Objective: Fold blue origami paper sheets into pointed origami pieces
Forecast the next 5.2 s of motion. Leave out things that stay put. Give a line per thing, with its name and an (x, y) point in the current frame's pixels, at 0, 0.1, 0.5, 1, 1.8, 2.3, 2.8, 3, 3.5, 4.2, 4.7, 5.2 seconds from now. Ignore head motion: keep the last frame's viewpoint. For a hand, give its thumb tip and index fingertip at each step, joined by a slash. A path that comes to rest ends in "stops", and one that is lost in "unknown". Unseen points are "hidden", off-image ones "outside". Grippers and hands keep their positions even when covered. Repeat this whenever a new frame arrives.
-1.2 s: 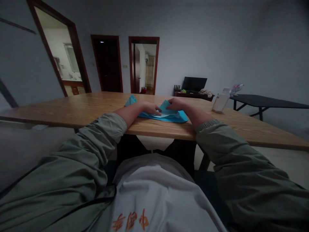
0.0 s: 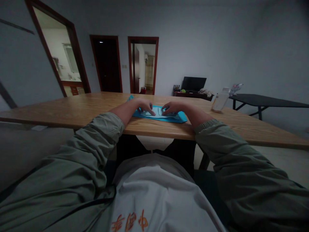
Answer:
light blue origami paper sheet: (158, 112) (159, 113) (160, 106) (159, 102) (159, 105) (162, 113) (161, 113) (161, 113) (162, 112) (161, 111) stops
left hand: (153, 116)/(152, 111) (153, 117)/(152, 111) (155, 101)/(150, 93) (151, 96)/(146, 90) (150, 98)/(152, 96) (159, 114)/(161, 109) (160, 119)/(162, 113) (159, 118)/(161, 113) (160, 115)/(157, 113) (158, 112)/(156, 111) (153, 111)/(156, 107) (153, 112)/(152, 107)
right hand: (162, 116)/(162, 109) (162, 115)/(163, 107) (164, 105)/(163, 96) (164, 100)/(164, 91) (164, 103)/(163, 100) (164, 113)/(163, 107) (161, 118)/(159, 113) (162, 116)/(160, 113) (162, 112)/(162, 111) (163, 110)/(163, 110) (166, 112)/(164, 108) (165, 111)/(168, 108)

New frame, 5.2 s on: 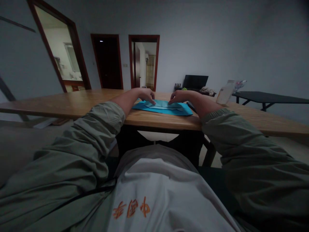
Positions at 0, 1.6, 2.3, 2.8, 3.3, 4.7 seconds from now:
light blue origami paper sheet: (162, 104) (158, 108) (159, 110) (158, 109) stops

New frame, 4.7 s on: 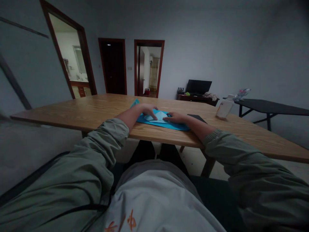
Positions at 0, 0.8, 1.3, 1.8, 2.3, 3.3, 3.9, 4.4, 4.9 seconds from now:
light blue origami paper sheet: (160, 117) (165, 105) (163, 108) (160, 115) (161, 117) stops
left hand: (157, 121)/(158, 110) (154, 103)/(153, 99) (149, 107)/(152, 106) (148, 114)/(150, 113) (151, 116)/(154, 107) (152, 115)/(153, 111) stops
right hand: (163, 119)/(167, 114) (175, 103)/(175, 101) (174, 109)/(172, 107) (171, 116)/(168, 116) (172, 117)/(173, 109) (173, 117)/(172, 114) stops

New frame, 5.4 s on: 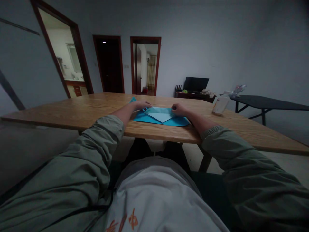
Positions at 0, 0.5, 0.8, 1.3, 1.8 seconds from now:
left hand: (152, 107)/(151, 108) (149, 112)/(150, 110) (147, 113)/(149, 111) (149, 114)/(150, 112) (147, 116)/(147, 112)
right hand: (172, 112)/(171, 110) (169, 115)/(170, 112) (171, 115)/(169, 111) (169, 116)/(169, 115) (168, 116)/(168, 113)

